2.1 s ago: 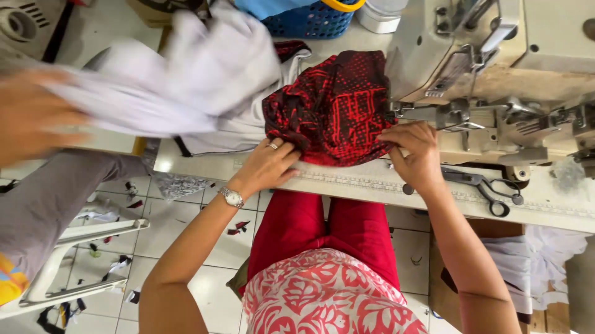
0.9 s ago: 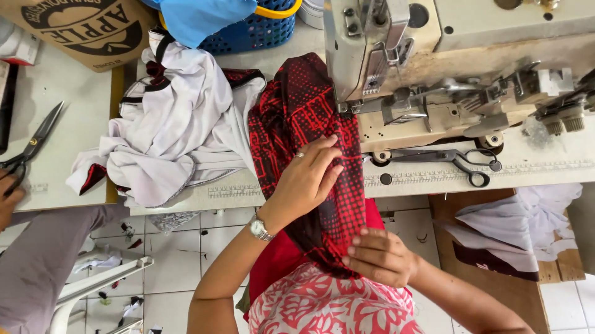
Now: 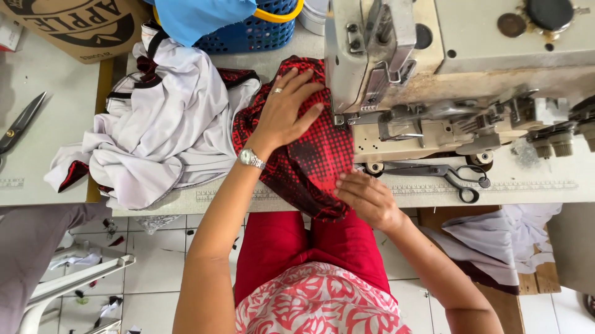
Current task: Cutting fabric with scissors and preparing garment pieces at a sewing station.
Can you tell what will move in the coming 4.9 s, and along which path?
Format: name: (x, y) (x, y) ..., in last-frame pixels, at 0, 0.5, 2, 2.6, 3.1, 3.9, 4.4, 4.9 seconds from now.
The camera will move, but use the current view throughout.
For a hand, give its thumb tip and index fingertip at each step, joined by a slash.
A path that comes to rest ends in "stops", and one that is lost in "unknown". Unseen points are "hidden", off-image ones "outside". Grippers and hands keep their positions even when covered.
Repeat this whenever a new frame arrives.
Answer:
white jersey with red-black patterned sleeve: (293, 144) (283, 130) (275, 136) (280, 138) (283, 134) (283, 135) (299, 145) (292, 126)
dark steel scissors: (442, 171) (442, 171) (358, 192) (388, 191) (393, 198) (399, 198) (413, 166) (413, 166)
left hand: (322, 107)/(322, 88) (348, 204)/(331, 190) (298, 185)/(300, 185) (311, 206)/(314, 207) (331, 180)/(329, 171) (337, 211)/(331, 207) (356, 241)/(350, 241) (337, 172)/(333, 151)
right hand: (345, 196)/(331, 192) (351, 157)/(331, 159) (315, 180)/(323, 171) (371, 179)/(364, 178) (365, 185)/(372, 180) (350, 190)/(353, 187) (348, 212)/(338, 207) (348, 212)/(343, 208)

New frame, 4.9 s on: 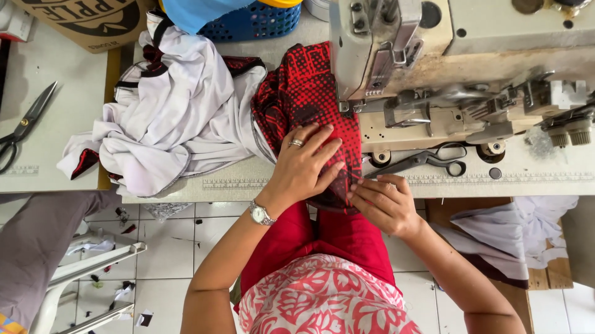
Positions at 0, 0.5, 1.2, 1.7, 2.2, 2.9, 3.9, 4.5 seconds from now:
white jersey with red-black patterned sleeve: (297, 116) (288, 113) (280, 109) (282, 110) (281, 106) (278, 123) (286, 119) (273, 116)
dark steel scissors: (423, 158) (423, 158) (423, 158) (423, 158) (423, 158) (420, 185) (398, 173) (376, 178)
left hand: (342, 162)/(339, 141) (339, 136)/(333, 102) (331, 86)/(328, 74) (339, 82)/(336, 58) (310, 58)/(300, 52) (354, 123)/(348, 127) (329, 112)/(345, 105) (302, 128)/(313, 127)
right hand: (353, 203)/(348, 199) (355, 159)/(348, 160) outside unknown

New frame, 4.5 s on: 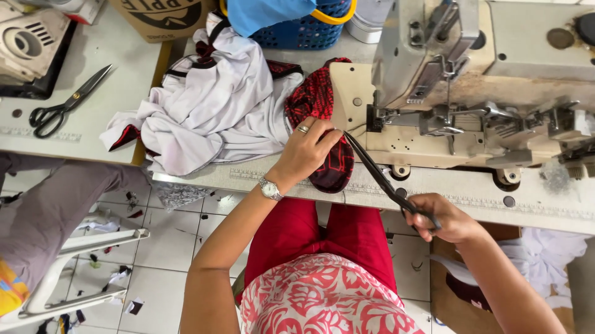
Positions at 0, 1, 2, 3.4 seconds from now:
white jersey with red-black patterned sleeve: (307, 116) (335, 223) (337, 230) (329, 236)
white jersey with dark red trim: (200, 102) (214, 121) (286, 139) (241, 137)
dark steel scissors: (390, 187) (459, 178) stops
left hand: (329, 132)/(339, 132) (239, 154)/(221, 130) (228, 73)/(206, 51) (242, 196)/(244, 188)
right hand: (413, 218)/(411, 225) (435, 288)/(413, 276) (329, 232)/(327, 213) (266, 199)/(267, 175)

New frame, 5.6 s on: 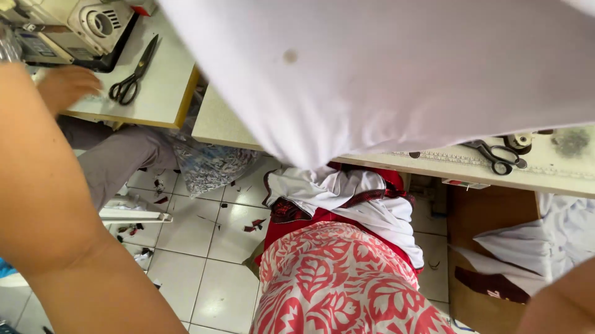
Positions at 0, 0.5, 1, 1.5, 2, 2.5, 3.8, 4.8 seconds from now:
white jersey with dark red trim: hidden hidden (345, 179) (316, 160) (325, 160) (310, 171) (309, 167) (308, 166)
dark steel scissors: (485, 151) (485, 151) (485, 151) (485, 151) (485, 151) (481, 151) (474, 187) (455, 178)

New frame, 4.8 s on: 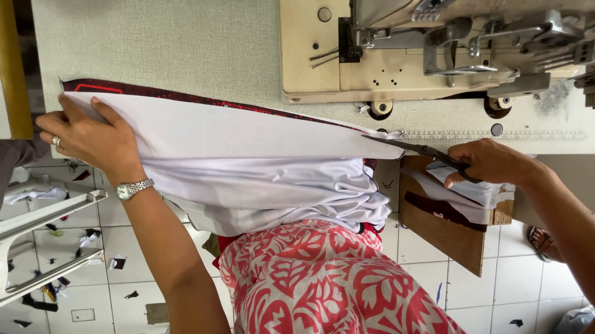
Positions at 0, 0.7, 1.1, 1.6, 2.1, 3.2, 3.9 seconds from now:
white jersey with dark red trim: (246, 158) (238, 159) (236, 160) (234, 153) (234, 154) (229, 159) (223, 166)
dark steel scissors: (428, 151) (401, 148) (397, 149) (403, 147) (400, 152) (353, 142) (329, 135)
left hand: (91, 100)/(67, 98) (85, 100)/(61, 100) (87, 101)/(59, 99) (89, 98)/(61, 96) (88, 98)/(60, 96) (90, 99)/(58, 97) (86, 99)/(54, 98)
right hand: (444, 186)/(472, 168) (420, 181)/(444, 166) (416, 186)/(437, 164) (414, 185)/(442, 157) (414, 190)/(443, 174) (366, 180)/(393, 160) (346, 171)/(374, 152)

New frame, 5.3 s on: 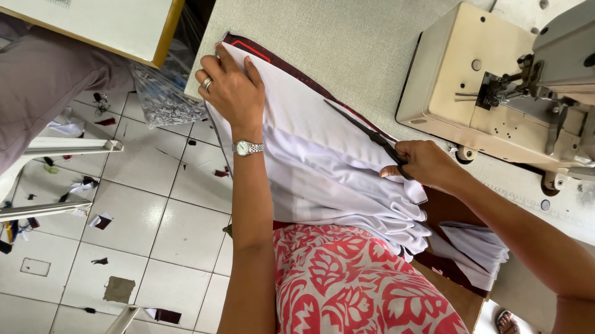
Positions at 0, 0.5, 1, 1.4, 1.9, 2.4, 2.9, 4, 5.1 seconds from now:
white jersey with dark red trim: (311, 158) (307, 159) (307, 161) (310, 163) (311, 163) (311, 164) (311, 161) (324, 169) (502, 241)
dark steel scissors: (377, 138) (352, 125) (353, 122) (338, 110) (314, 96) (304, 89) (299, 80) (476, 239) (590, 191)
left hand: (245, 57)/(217, 47) (244, 57)/(216, 47) (242, 56)/(215, 47) (241, 58)/(215, 48) (233, 61)/(213, 48) (229, 62)/(212, 48) (228, 63)/(211, 48) (247, 62)/(242, 57) (327, 197)/(342, 176)
right hand: (378, 175)/(414, 163) (353, 161)/(387, 150) (356, 159)/(385, 146) (338, 145)/(369, 135) (315, 132)/(347, 117) (306, 123)/(339, 104) (300, 118)/(330, 103) (481, 264)/(486, 252) outside

